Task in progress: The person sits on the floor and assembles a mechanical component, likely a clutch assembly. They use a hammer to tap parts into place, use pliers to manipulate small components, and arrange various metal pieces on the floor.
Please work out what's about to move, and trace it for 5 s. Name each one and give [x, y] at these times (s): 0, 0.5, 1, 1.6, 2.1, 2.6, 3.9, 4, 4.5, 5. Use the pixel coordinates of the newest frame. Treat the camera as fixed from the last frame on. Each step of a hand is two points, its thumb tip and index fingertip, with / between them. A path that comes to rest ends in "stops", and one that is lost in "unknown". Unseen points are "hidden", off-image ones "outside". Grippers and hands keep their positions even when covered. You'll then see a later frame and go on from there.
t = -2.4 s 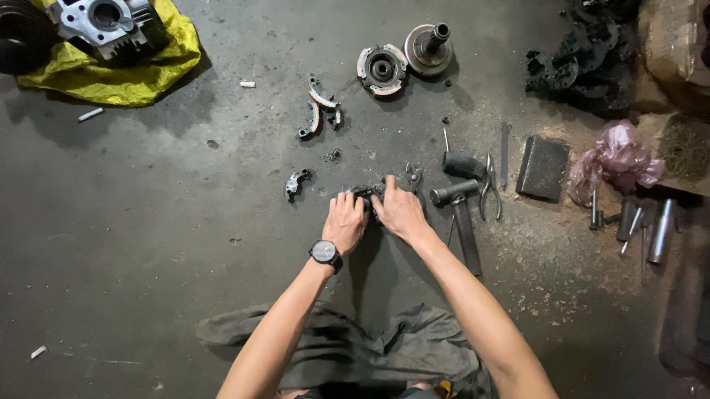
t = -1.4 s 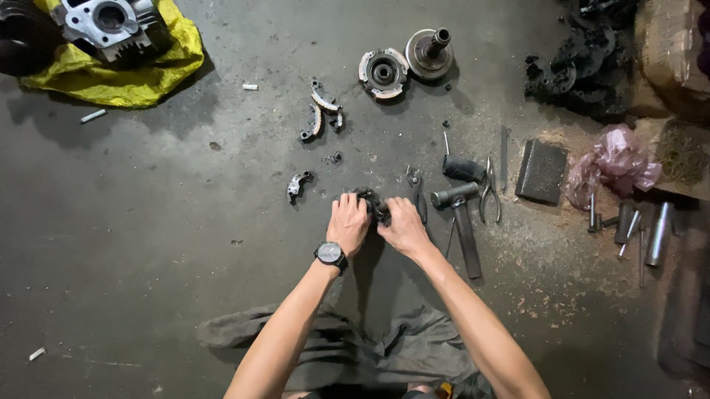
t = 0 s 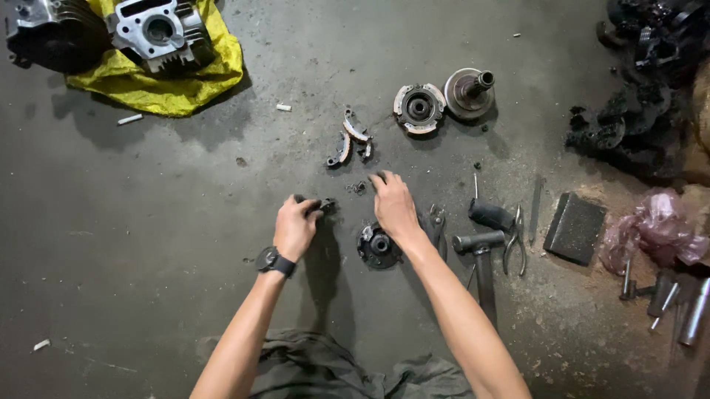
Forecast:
dark round clutch hub plate: [379, 245] [380, 243] [378, 234] [378, 232] [380, 230] [378, 231] [380, 228] [380, 228] [384, 233] [383, 240]
worn dark clutch shoe: hidden hidden [394, 239] [396, 237] hidden hidden [396, 234] [395, 234] [408, 226] [386, 225]
left hand: [317, 213]/[316, 201] [378, 252]/[377, 242] [374, 248]/[374, 229] [379, 243]/[376, 228] [377, 243]/[377, 228] [376, 244]/[377, 228] [375, 242]/[377, 225] [375, 241]/[376, 225] [388, 249]/[383, 225] [392, 238]/[387, 224]
right hand: [381, 192]/[376, 175] [419, 217]/[423, 214] [395, 227]/[410, 212] [403, 221]/[425, 211] [405, 247]/[397, 236] [400, 250]/[399, 236] [400, 250]/[399, 235] [398, 249]/[398, 233] [402, 224]/[408, 216] [402, 219]/[404, 213]

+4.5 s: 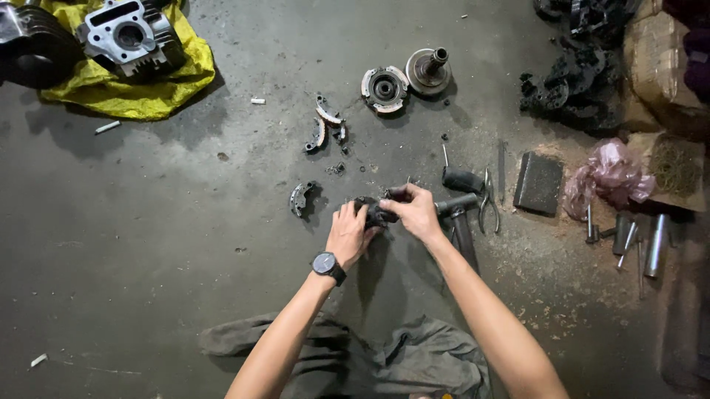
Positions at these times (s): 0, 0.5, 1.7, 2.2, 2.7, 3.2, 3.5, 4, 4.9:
worn dark clutch shoe: [389, 205] [368, 204] [339, 205] [307, 194] [301, 198] [293, 198] stops
left hand: [373, 229]/[366, 207] [375, 214]/[369, 203] [346, 206]/[340, 199] [302, 195]/[299, 186] [307, 207]/[290, 197] [334, 214]/[326, 197] [360, 228]/[361, 219] stops
right hand: [383, 204]/[388, 197] [382, 199]/[384, 194] [373, 182]/[373, 176] [364, 176]/[362, 163] [380, 188]/[379, 178] [383, 220]/[385, 207] [381, 240]/[380, 233] [381, 241]/[379, 233] [370, 237]/[376, 229]

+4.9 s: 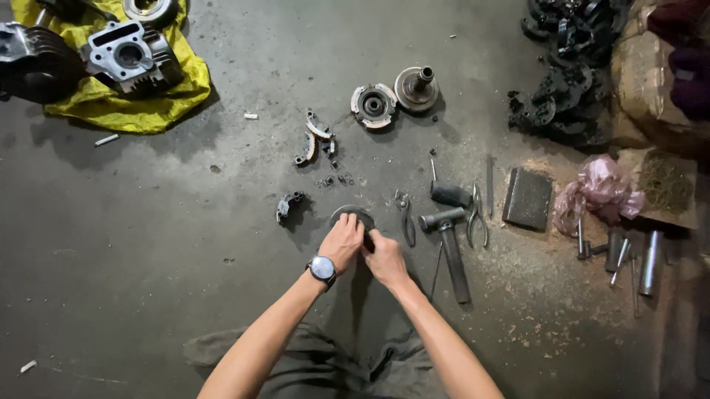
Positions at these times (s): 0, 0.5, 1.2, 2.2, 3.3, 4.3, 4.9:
curved clutch shoe with pale lining: [308, 150] [308, 150] [301, 154] [397, 228] [379, 248] [362, 247] [364, 253]
curved clutch shoe with pale lining: [317, 127] [317, 127] [317, 127] [317, 127] [317, 127] [317, 127] [338, 140]
left hand: [353, 239]/[354, 228] [356, 228]/[356, 219] [301, 145]/[303, 154] [381, 218]/[379, 217] [365, 230]/[362, 223] [351, 227]/[364, 208] [346, 159]/[341, 134]
right hand: [363, 243]/[370, 235] [365, 234]/[375, 229] [381, 215]/[382, 215] [405, 214]/[393, 216] [377, 256]/[384, 233] [360, 256]/[362, 243] [385, 219]/[379, 216]

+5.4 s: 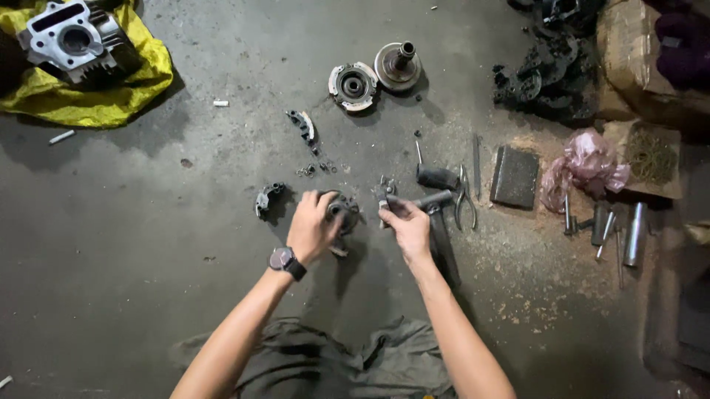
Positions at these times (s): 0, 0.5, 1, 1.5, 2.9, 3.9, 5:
curved clutch shoe with pale lining: [385, 207] [364, 218] [362, 216] [365, 216] hidden [359, 223] [357, 218]
curved clutch shoe with pale lining: [305, 125] [305, 125] [305, 125] [305, 125] [385, 205] [312, 199] [315, 198]
left hand: [344, 219]/[336, 197] [344, 217]/[338, 208] [344, 221]/[343, 203] [345, 217]/[342, 199] [348, 189]/[341, 172] [344, 225]/[338, 217] [336, 228]/[341, 211]
right hand: [383, 212]/[383, 200] [361, 225]/[364, 203] [362, 231]/[367, 208] [371, 231]/[369, 206] [398, 194]/[387, 186] [360, 234]/[363, 212] [362, 210]/[351, 197]

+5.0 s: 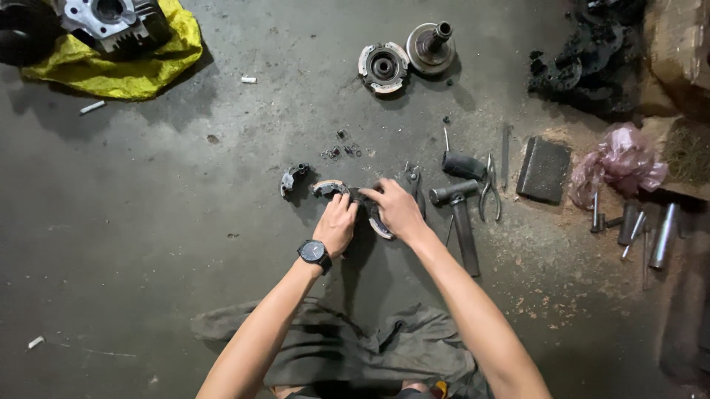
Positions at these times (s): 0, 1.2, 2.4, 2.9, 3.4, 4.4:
dark round clutch hub plate: [356, 208] [364, 210] [367, 202] [365, 203] [366, 203] [384, 219]
curved clutch shoe with pale lining: [369, 230] [369, 230] [369, 230] hidden hidden [407, 264]
curved clutch shoe with pale lining: [378, 225] [378, 225] [393, 187] [406, 219] [406, 219] [436, 231]
curved clutch shoe with pale lining: [330, 187] [324, 194] hidden hidden [357, 183] [362, 193]
left hand: [350, 219]/[356, 202] [358, 211]/[373, 187] [357, 212]/[356, 176] [341, 218]/[364, 175] [355, 235]/[351, 179] [385, 251]/[366, 183]
right hand: [378, 202]/[367, 189] [414, 204]/[421, 189] [390, 196]/[386, 181] [393, 221]/[404, 204] [399, 207]/[405, 196] [408, 200]/[392, 197]

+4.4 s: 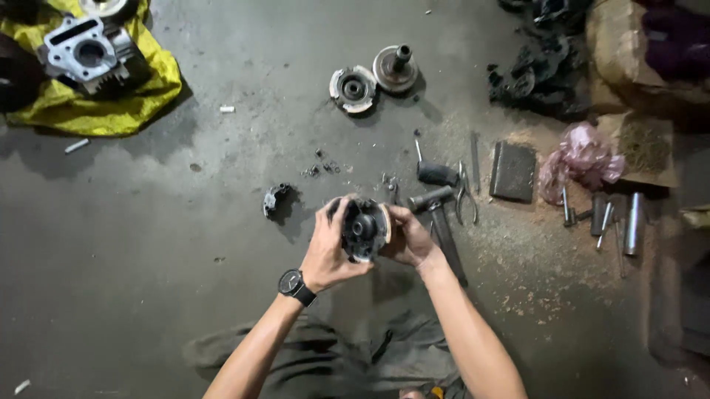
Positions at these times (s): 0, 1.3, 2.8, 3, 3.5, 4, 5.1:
dark round clutch hub plate: [363, 228] [374, 227] [375, 225] [375, 225] [379, 245] [374, 229] [350, 209]
curved clutch shoe with pale lining: [359, 255] [380, 247] [382, 245] [382, 245] [383, 267] [378, 249] [341, 221]
curved clutch shoe with pale lining: [384, 224] [380, 205] [377, 203] [377, 204] [375, 207] [374, 210] [364, 215]
curved clutch shoe with pale lining: [345, 207] hidden hidden hidden hidden hidden [353, 193]
left hand: [368, 260]/[343, 196] [385, 262]/[366, 193] [387, 265]/[370, 188] [387, 263]/[371, 189] [381, 277]/[382, 208] [383, 268]/[372, 193] [361, 227]/[339, 183]
right hand: [387, 210]/[372, 209] [383, 235]/[378, 198] [382, 255]/[374, 197] [380, 249]/[377, 194] [398, 231]/[374, 201] [376, 264]/[375, 195] [384, 233]/[384, 224]

